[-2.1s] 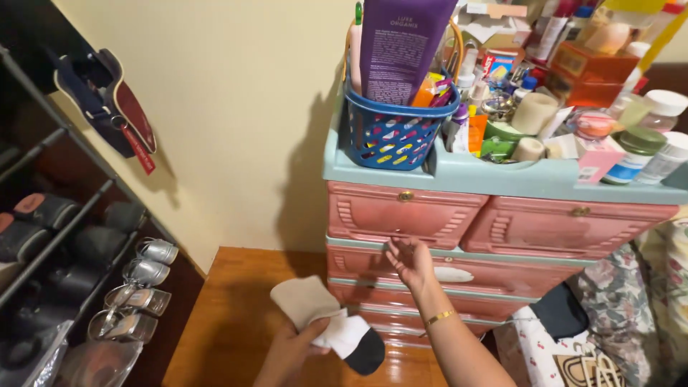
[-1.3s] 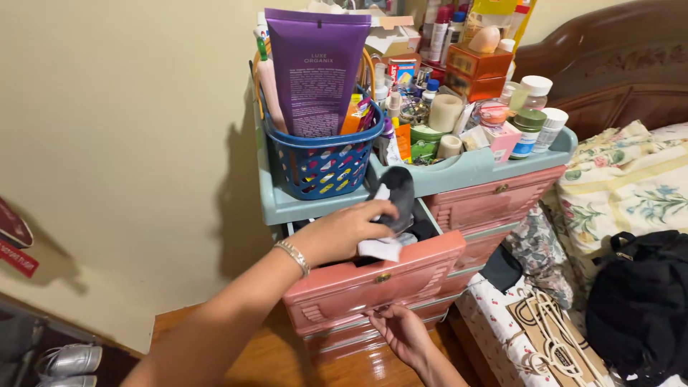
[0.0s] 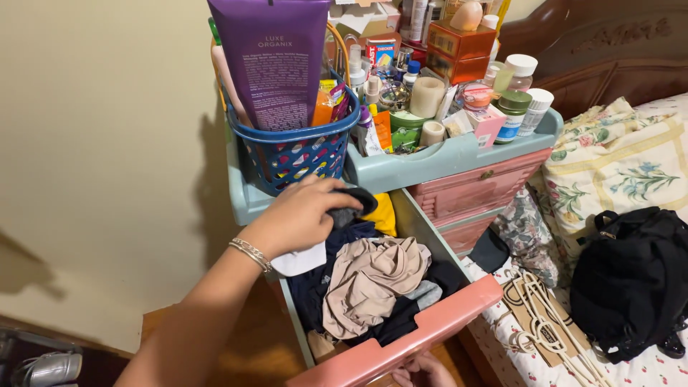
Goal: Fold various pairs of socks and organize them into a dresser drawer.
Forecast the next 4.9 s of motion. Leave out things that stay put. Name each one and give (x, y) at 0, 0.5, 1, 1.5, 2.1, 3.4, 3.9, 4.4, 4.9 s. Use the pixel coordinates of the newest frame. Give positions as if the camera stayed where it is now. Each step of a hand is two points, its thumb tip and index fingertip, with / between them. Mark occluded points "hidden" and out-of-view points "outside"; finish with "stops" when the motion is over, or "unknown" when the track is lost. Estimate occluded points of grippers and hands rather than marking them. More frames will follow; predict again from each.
bundle of white and dark grey socks: (340, 215) (344, 192) (322, 251) (335, 181) (334, 217) (307, 229) hidden hidden hidden
small pink dresser drawer: (406, 346) (408, 355) (415, 384) (415, 384) (415, 384) (430, 324) (348, 265) (326, 231) (327, 227)
crumpled beige garment: (373, 282) (373, 282) (373, 282) (364, 331) (382, 317) (378, 289) (345, 216) hidden hidden
left hand: (324, 223)/(357, 207) (321, 215)/(361, 190) (309, 282)/(338, 219) (308, 207)/(336, 164) (328, 224)/(330, 202) (346, 336)/(374, 257) (351, 261)/(328, 229) (337, 264)/(331, 251) (411, 322)/(413, 312)

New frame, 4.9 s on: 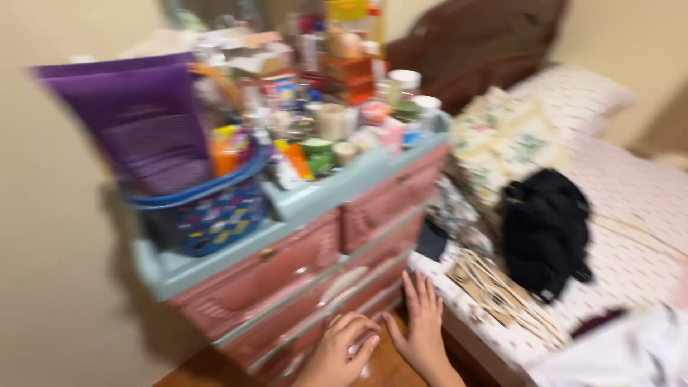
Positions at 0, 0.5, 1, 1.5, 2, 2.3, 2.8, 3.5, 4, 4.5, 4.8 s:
left hand: (375, 343)/(374, 332) outside unknown
right hand: (386, 319)/(406, 277) outside unknown

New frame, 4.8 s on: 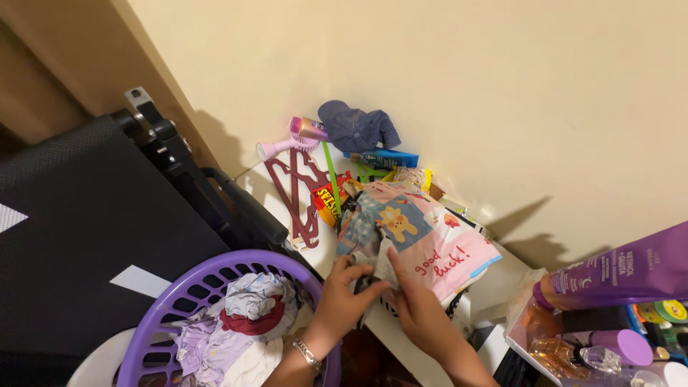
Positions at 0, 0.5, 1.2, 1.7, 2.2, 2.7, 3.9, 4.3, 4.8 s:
light grey socks with black stripes: (374, 269) (380, 287) (388, 300) (368, 289) (366, 295) (383, 298) (357, 267) (361, 275) (419, 322)
left hand: (386, 290)/(377, 272) (391, 292)/(384, 286) (381, 312)/(375, 302) (350, 285)/(342, 279) (353, 292)/(348, 284) (367, 292)/(371, 287) (336, 270)/(334, 258) (344, 280)/(345, 264) (392, 307)/(394, 297)
right hand: (394, 292)/(392, 249) (392, 305)/(385, 287) (407, 290)/(405, 278) (394, 290)/(388, 283) (386, 283)/(385, 275) (373, 295)/(374, 280) (349, 301)/(355, 289) (343, 315)/(345, 305) (435, 318)/(435, 312)

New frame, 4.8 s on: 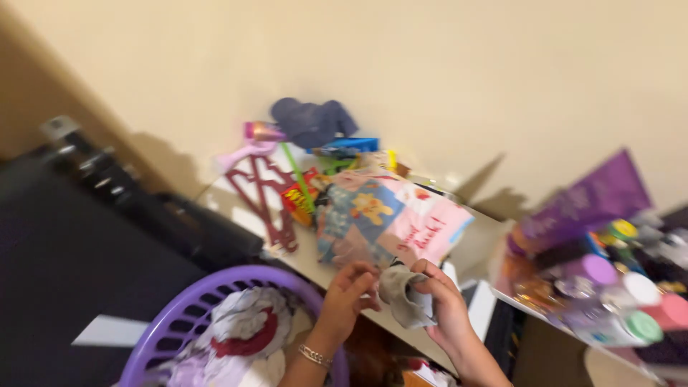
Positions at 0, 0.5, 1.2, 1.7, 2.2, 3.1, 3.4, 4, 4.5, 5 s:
light grey socks with black stripes: (404, 295) outside outside hidden hidden hidden hidden hidden hidden hidden
left hand: (377, 287)/(377, 277) outside outside unknown
right hand: (418, 287)/(417, 281) outside unknown

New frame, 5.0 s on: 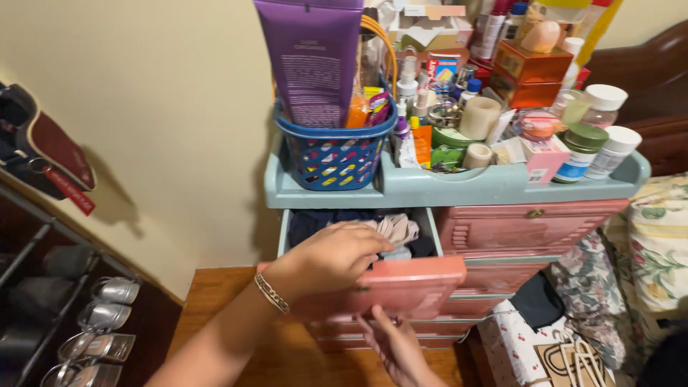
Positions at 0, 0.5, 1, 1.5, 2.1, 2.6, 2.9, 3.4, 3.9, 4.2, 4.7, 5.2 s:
small pink dresser drawer: (371, 290) (360, 240) (365, 252) hidden hidden hidden hidden hidden hidden hidden hidden hidden
left hand: (369, 259)/(389, 250) (346, 291)/(359, 282) outside/(314, 375) outside unknown
right hand: (378, 309)/(372, 308) (375, 243)/(359, 256) (320, 300)/(315, 313) outside unknown

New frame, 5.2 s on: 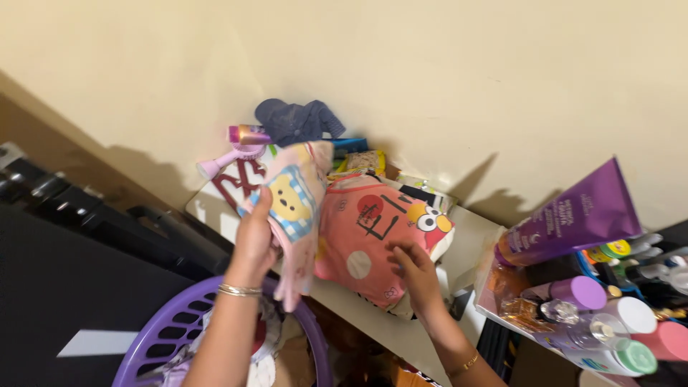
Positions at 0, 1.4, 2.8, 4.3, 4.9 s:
pink and blue 'good luck' garment: (292, 215) (302, 355) outside stops
coral pink Elmo shirt: (376, 236) (376, 236) (353, 237) (277, 348) outside
left hand: (266, 190)/(287, 189) outside (323, 317)/(328, 306) (204, 371)/(224, 356) outside
right hand: (395, 249)/(388, 243) (355, 345)/(344, 349) (384, 246)/(389, 241) (309, 275)/(299, 277) outside

